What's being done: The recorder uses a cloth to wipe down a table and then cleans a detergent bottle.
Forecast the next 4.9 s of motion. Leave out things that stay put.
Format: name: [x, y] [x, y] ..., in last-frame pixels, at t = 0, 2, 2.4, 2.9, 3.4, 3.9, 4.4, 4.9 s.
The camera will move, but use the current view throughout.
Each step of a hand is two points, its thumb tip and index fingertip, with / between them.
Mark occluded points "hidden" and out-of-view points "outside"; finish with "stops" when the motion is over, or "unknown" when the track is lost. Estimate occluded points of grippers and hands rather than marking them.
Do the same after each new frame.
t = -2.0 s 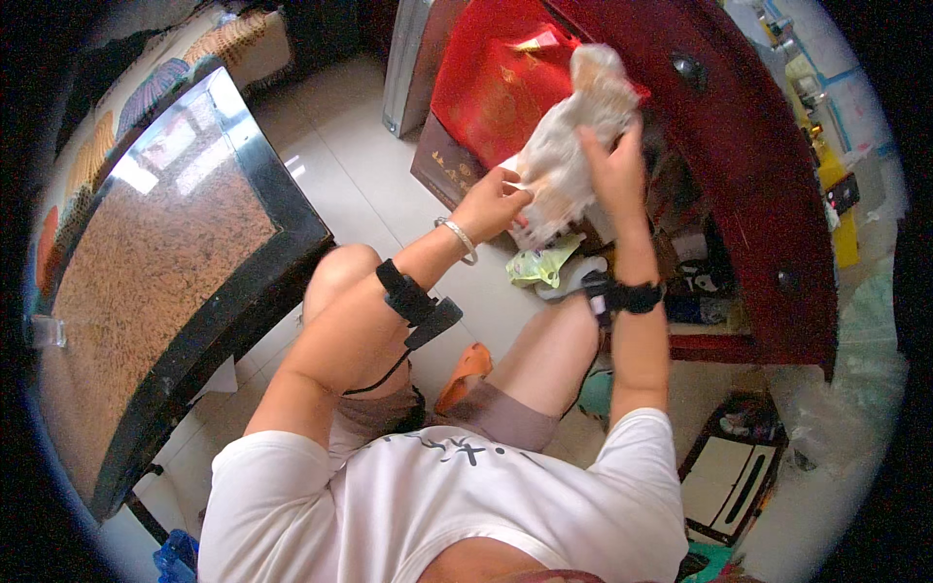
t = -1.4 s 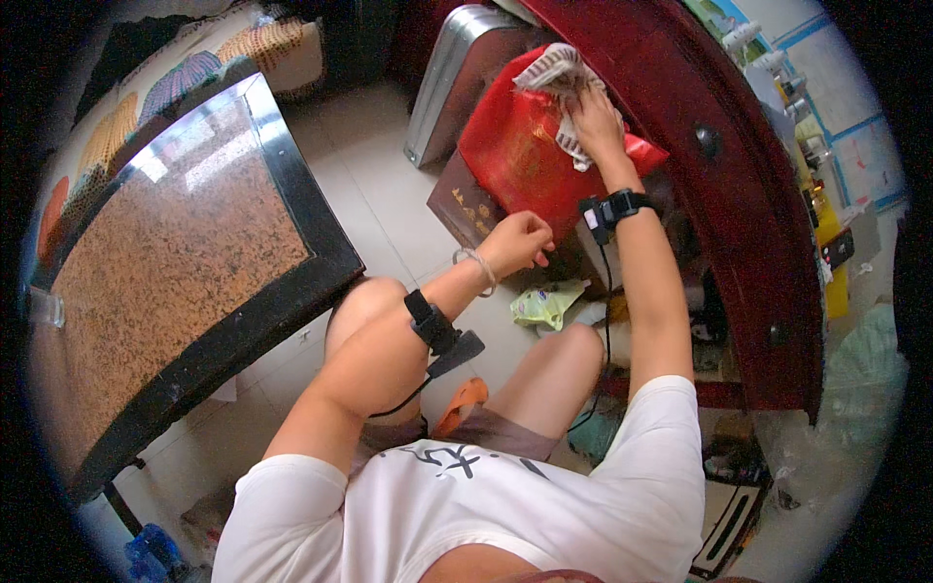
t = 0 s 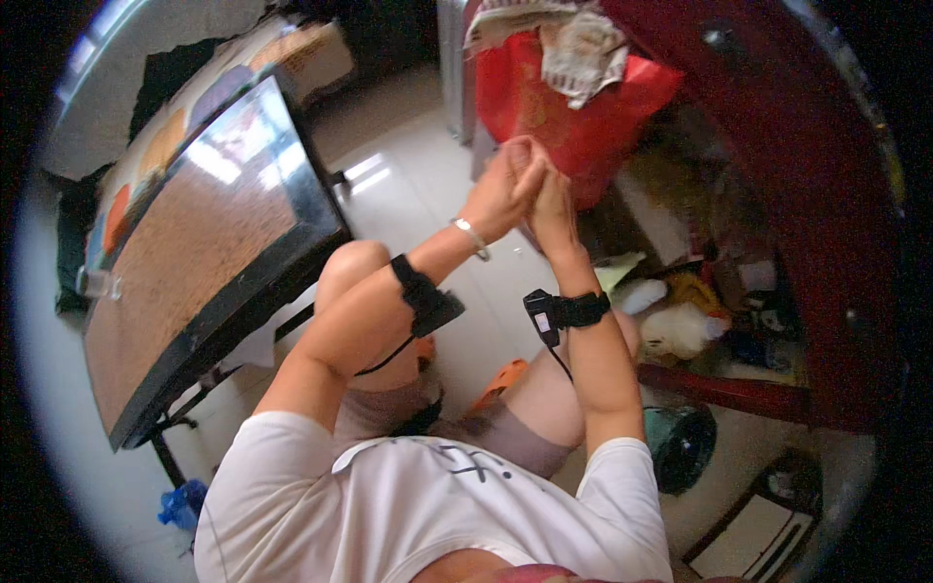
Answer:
white and brown patterned cloth: [571, 47] [564, 270] [378, 66] [214, 222] [245, 137] [249, 180] [205, 145] [244, 219]
yellow-green detergent pouch: [615, 271] [540, 242] [281, 62] [166, 208] [170, 202] [162, 212] [154, 221] [143, 235]
left hand: [541, 167]/[531, 152] [485, 278]/[479, 212] [321, 202]/[265, 108] [221, 241]/[178, 213] [188, 238]/[147, 220] [158, 250]/[171, 243] [144, 256]/[165, 244] [134, 264]/[152, 248]
right hand: [523, 165]/[533, 137] [598, 202]/[591, 205] outside [121, 188]/[137, 197] [242, 48]/[232, 75] [188, 208]/[183, 174] [164, 186]/[153, 159] [199, 247]/[176, 219]

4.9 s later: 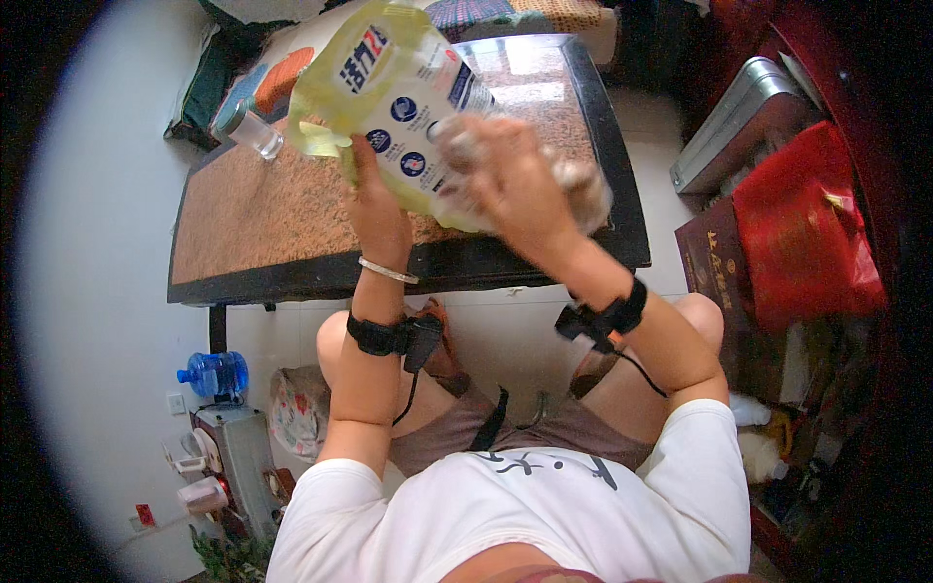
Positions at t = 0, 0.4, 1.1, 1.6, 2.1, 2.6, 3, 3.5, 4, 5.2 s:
white and brown patterned cloth: [539, 175] [488, 118] [470, 146] [483, 67] [499, 119] [511, 173] [567, 141] [546, 149] stops
yellow-green detergent pouch: [391, 114] [378, 104] [373, 101] [391, 105] [413, 118] [424, 92] [447, 109] [473, 109] [475, 110] [431, 110]
left hand: [358, 140]/[383, 134] [364, 139]/[372, 127] [342, 140]/[378, 127] [371, 137]/[388, 130] [385, 139]/[391, 127] [388, 113]/[413, 116] [409, 114]/[422, 121] [451, 112]/[438, 85] [454, 127]/[438, 87] [366, 143]/[372, 174]
right hand: [475, 173]/[465, 124] [448, 145]/[422, 104] [434, 207]/[397, 165] [437, 126]/[397, 78] [515, 126]/[499, 79] [482, 214]/[452, 173] [545, 143]/[527, 104] [557, 137]/[549, 100] [561, 140]/[556, 102] [536, 105]/[530, 73]

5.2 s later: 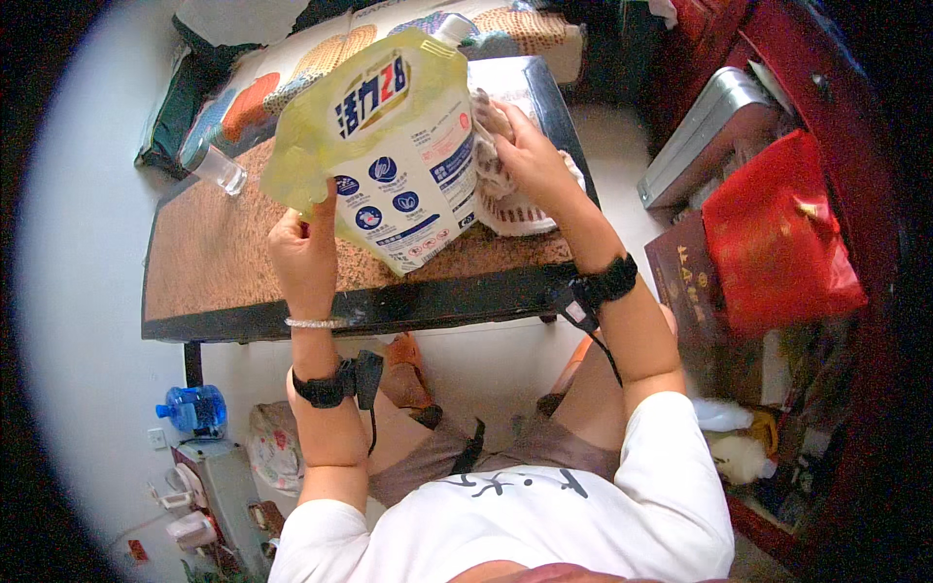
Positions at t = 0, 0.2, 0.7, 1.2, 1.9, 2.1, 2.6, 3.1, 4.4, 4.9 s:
white and brown patterned cloth: [510, 187] [502, 176] [503, 179] [476, 218] [449, 238] [420, 244] [380, 123] [440, 151] [454, 190] [456, 172]
yellow-green detergent pouch: [386, 149] [382, 151] [383, 162] [364, 169] [352, 147] [333, 145] [326, 171] [338, 177] [331, 170] [329, 164]
left hand: [321, 188]/[329, 217] [334, 203]/[371, 263] [316, 179]/[329, 182] [334, 180]/[317, 155] [372, 179]/[338, 161] [319, 185]/[328, 163] [310, 207]/[336, 181] [307, 199]/[339, 175] [311, 185]/[315, 170] [294, 173]/[302, 165]
right hand: [494, 136]/[488, 103] [485, 120]/[476, 88] [478, 164]/[453, 134] [473, 230]/[441, 189] [430, 250]/[403, 218] [424, 236]/[390, 203] [350, 174]/[299, 142] [433, 184]/[412, 142] [449, 201]/[438, 165] [465, 167]/[470, 124]

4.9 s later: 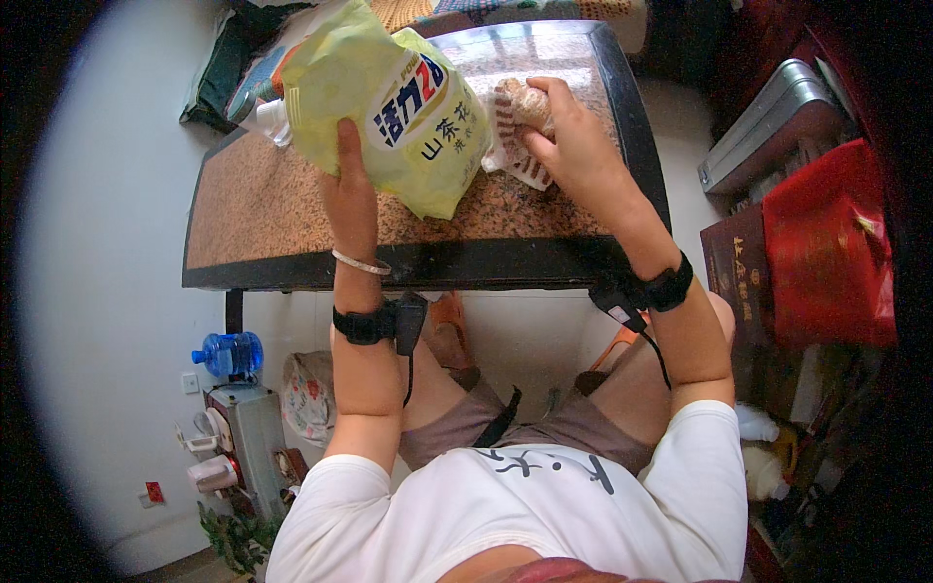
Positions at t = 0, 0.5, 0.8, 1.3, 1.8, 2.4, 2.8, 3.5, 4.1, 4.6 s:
white and brown patterned cloth: [520, 131] [554, 99] [563, 101] [542, 128] [471, 231] [586, 200] [687, 138] [585, 168] [583, 170] [583, 161]
right hand: [530, 126]/[537, 83] [568, 97]/[578, 52] [579, 100]/[595, 58] [555, 135]/[558, 90] [487, 273]/[456, 221] [620, 238]/[610, 185] [697, 122]/[712, 93] [569, 184]/[559, 133] [566, 175]/[561, 135] [562, 147]/[553, 114]

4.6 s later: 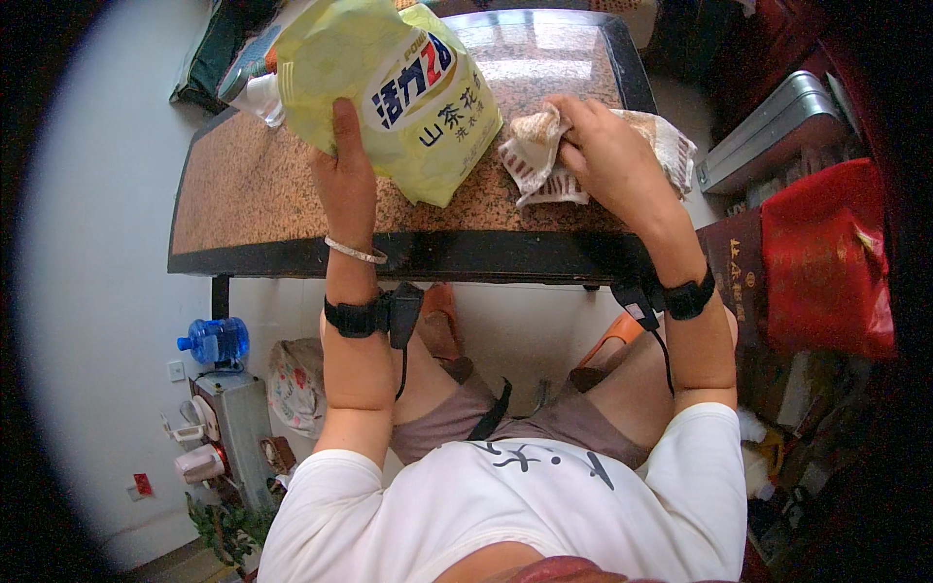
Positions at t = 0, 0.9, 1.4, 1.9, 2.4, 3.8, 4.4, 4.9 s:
white and brown patterned cloth: [590, 154] [561, 133] [548, 129] [540, 124] [537, 129] [482, 135] stops
yellow-green detergent pouch: [394, 98] [365, 102] [350, 103] [352, 75] [345, 69] [332, 96] [326, 87] [303, 92]
left hand: [343, 104]/[357, 102] [334, 110]/[352, 108] [321, 109]/[341, 104] [316, 96]/[336, 96] [302, 95]/[321, 91] [284, 120]/[300, 104] [277, 110]/[307, 101] [260, 120]/[287, 109]
right hand: [569, 138]/[561, 104] [462, 136]/[488, 97] [460, 134]/[463, 95] [436, 155]/[423, 125] [430, 169]/[410, 135] [432, 33]/[436, 22] [419, 11]/[411, 23] [363, 2]/[361, 14]

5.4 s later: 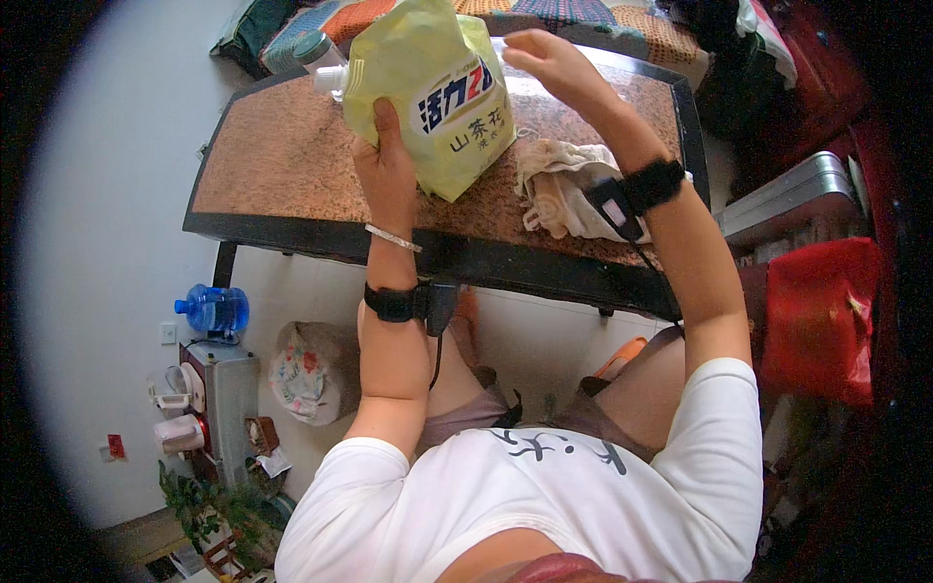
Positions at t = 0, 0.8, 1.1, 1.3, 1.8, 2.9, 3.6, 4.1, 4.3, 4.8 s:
white and brown patterned cloth: [571, 189] [545, 146] [536, 155] [535, 157] [546, 162] [698, 196] [641, 235] [642, 242] stops
left hand: [387, 101]/[406, 101] [377, 100]/[403, 98] [381, 96]/[407, 97] [383, 97]/[408, 98] [387, 97]/[403, 95] [338, 130]/[332, 112] [590, 175]/[595, 156] [608, 218]/[618, 192] [613, 215]/[616, 195] [621, 213]/[617, 204]
right hand: [509, 54]/[508, 46] [524, 135]/[512, 102] [499, 96]/[492, 71] [500, 107]/[496, 87] [520, 132]/[517, 112] [707, 168]/[706, 156] [658, 187]/[652, 173] [641, 210]/[643, 204] [646, 210]/[646, 205] [638, 209]/[635, 204]

